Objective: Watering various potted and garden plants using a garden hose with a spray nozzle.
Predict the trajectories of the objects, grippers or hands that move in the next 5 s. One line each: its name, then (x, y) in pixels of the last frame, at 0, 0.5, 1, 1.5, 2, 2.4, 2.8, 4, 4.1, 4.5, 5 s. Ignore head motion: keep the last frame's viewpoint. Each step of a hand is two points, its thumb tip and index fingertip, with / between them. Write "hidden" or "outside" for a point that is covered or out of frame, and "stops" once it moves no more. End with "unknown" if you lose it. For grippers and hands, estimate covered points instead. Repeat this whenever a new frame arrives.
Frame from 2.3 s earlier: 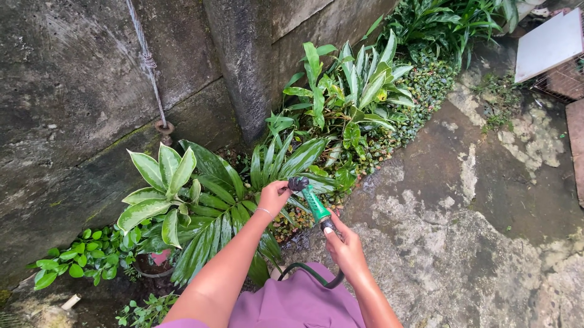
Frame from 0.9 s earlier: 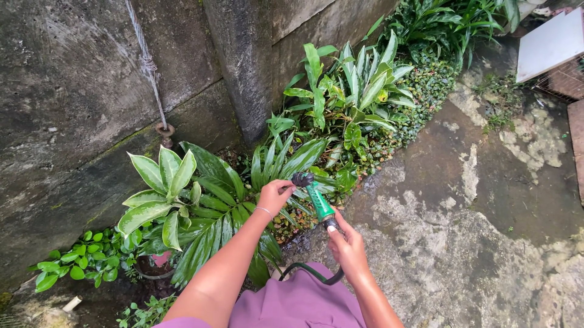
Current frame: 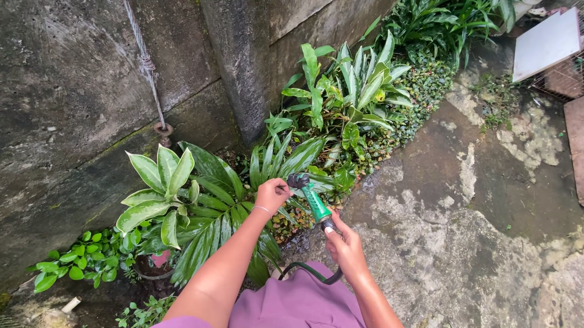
green spray nozzle with garden hose: (313, 200) (308, 200) (270, 183) (291, 174) (286, 184) (273, 190) (264, 194) (293, 187) (285, 193) (258, 201) (245, 197)
left hand: (290, 195)/(288, 193) (287, 193)/(290, 188) (263, 184)/(258, 175) (236, 180)/(235, 171) (245, 180)/(244, 170) (245, 179)/(246, 170) (246, 180)/(248, 173) (263, 193)/(267, 187) (260, 204)/(261, 197) (237, 218)/(227, 206) (208, 238)/(203, 233)
right hand: (329, 234)/(330, 211) (322, 234)/(323, 208) (288, 211)/(287, 189) (297, 205)/(303, 186) (291, 216)/(298, 199) (285, 222)/(290, 202) (277, 223)/(279, 202) (303, 214)/(305, 197) (300, 217)/(297, 202) (278, 220)/(272, 206) (259, 219)/(257, 203)

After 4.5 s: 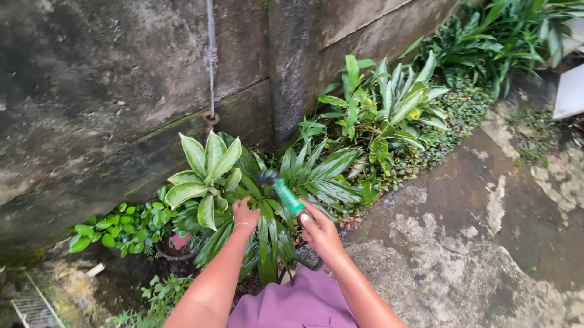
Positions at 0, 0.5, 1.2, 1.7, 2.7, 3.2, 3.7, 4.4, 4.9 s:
green spray nozzle with garden hose: (286, 195) (274, 189) (422, 166) (362, 169) (423, 95) (412, 89) (365, 103) (399, 161) (383, 166)
left hand: (258, 210)/(250, 198) (229, 225)/(224, 220) (223, 227)/(195, 230) (295, 203)/(285, 188) (334, 185)/(338, 171) (335, 184)/(338, 172) (327, 188)/(329, 174) (326, 190)/(331, 178) (305, 199)/(308, 186)
right hand: (303, 216)/(298, 202) (285, 212)/(284, 197) (406, 189)/(408, 185) (368, 193)/(359, 200) (418, 124)/(409, 123) (404, 116)/(394, 115) (377, 127)/(367, 127) (399, 176)/(389, 179) (385, 197)/(378, 192)

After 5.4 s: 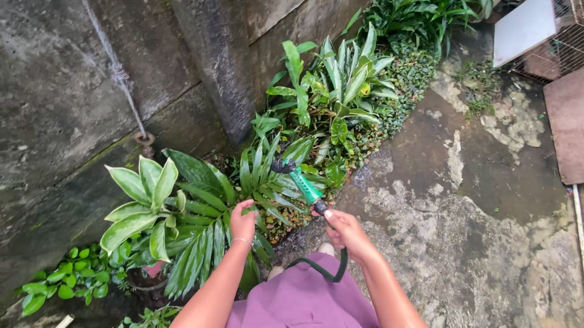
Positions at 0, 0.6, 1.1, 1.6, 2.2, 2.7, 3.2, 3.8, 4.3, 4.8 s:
green spray nozzle with garden hose: (304, 185) (310, 201) (318, 215) (312, 215) (296, 214) (309, 210) (322, 214) (318, 213) (315, 212) (311, 209)
left hand: (252, 215)/(253, 203) (266, 218)/(266, 200) (279, 220)/(284, 201) (286, 215)/(291, 203) (271, 207)/(274, 199) (277, 203)/(276, 197) (279, 217)/(288, 206) (287, 211)/(286, 206) (286, 210)/(286, 203) (284, 206)/(281, 201)
right hand: (328, 213)/(319, 213) (337, 230)/(323, 231) (348, 244)/(333, 244) (344, 243)/(330, 245) (330, 241)/(315, 244) (340, 237)/(326, 238) (353, 240)/(339, 242) (349, 240)/(334, 244) (348, 240)/(333, 242) (341, 237)/(327, 239)

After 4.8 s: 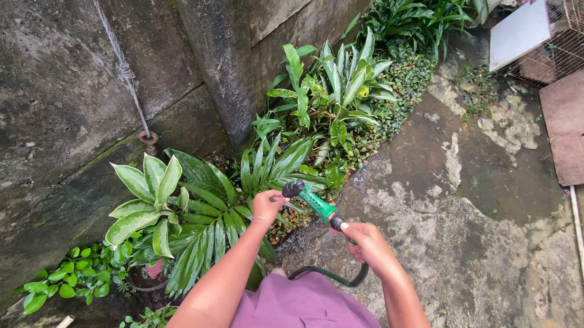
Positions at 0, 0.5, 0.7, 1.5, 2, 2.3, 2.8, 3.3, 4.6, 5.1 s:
green spray nozzle with garden hose: (315, 202) (296, 192) (300, 190) (303, 190) (299, 193) (301, 193) (301, 193) (302, 193) (313, 200) (310, 203)
left hand: (287, 201)/(283, 196) (280, 189)/(276, 188) (283, 196)/(282, 186) (273, 187)/(273, 182) (270, 188)/(268, 180) (270, 186)/(270, 180) (276, 189)/(275, 187) (272, 187)/(273, 183) (277, 203)/(283, 199) (280, 202)/(281, 199)
right hand: (346, 229)/(332, 231) (323, 216)/(319, 227) (325, 213)/(320, 222) (328, 215)/(320, 223) (326, 219)/(314, 221) (327, 219)/(314, 222) (327, 220)/(314, 222) (328, 221)/(314, 222) (339, 226)/(325, 231) (336, 228)/(322, 232)

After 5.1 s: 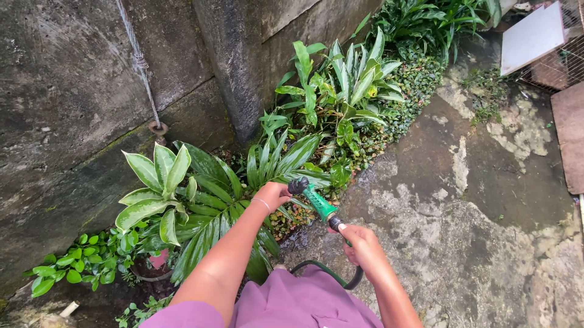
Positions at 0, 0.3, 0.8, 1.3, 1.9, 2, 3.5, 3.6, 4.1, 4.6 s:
left hand: (287, 200)/(288, 197) (286, 200)/(287, 197) (284, 197)/(287, 197) (283, 201)/(284, 199) (289, 201)/(286, 199) (289, 200)/(288, 197) (288, 194)/(290, 191) (281, 191)/(285, 187) (267, 202)/(274, 195) (277, 201)/(281, 200)

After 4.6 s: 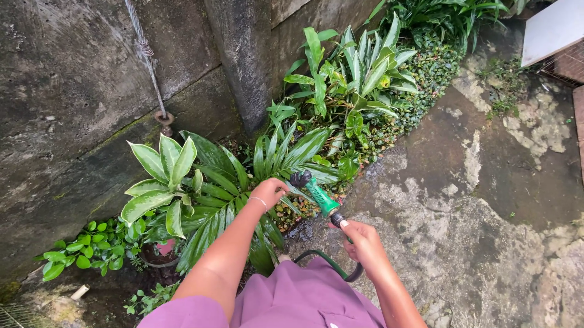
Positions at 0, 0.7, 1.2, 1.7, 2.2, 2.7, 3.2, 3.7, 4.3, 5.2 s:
green spray nozzle with garden hose: (319, 195) (290, 185) (295, 184) (334, 198) (333, 197) (333, 193) (335, 191) (334, 192) (331, 190) (328, 191)
left hand: (284, 193)/(287, 193) (278, 181)/(273, 183) (285, 184)/(283, 182) (299, 193)/(304, 188) (306, 191)/(305, 190) (301, 182)/(303, 179) (301, 180)/(302, 180) (303, 183)/(306, 179) (299, 179)/(302, 176) (297, 181)/(299, 178)
right hand: (345, 224)/(331, 227) (316, 209)/(312, 220) (319, 209)/(314, 220) (360, 225)/(345, 228) (358, 226)/(344, 229) (357, 222)/(342, 225) (357, 221)/(342, 221) (358, 222)/(343, 223) (355, 221)/(339, 221) (350, 221)/(335, 221)

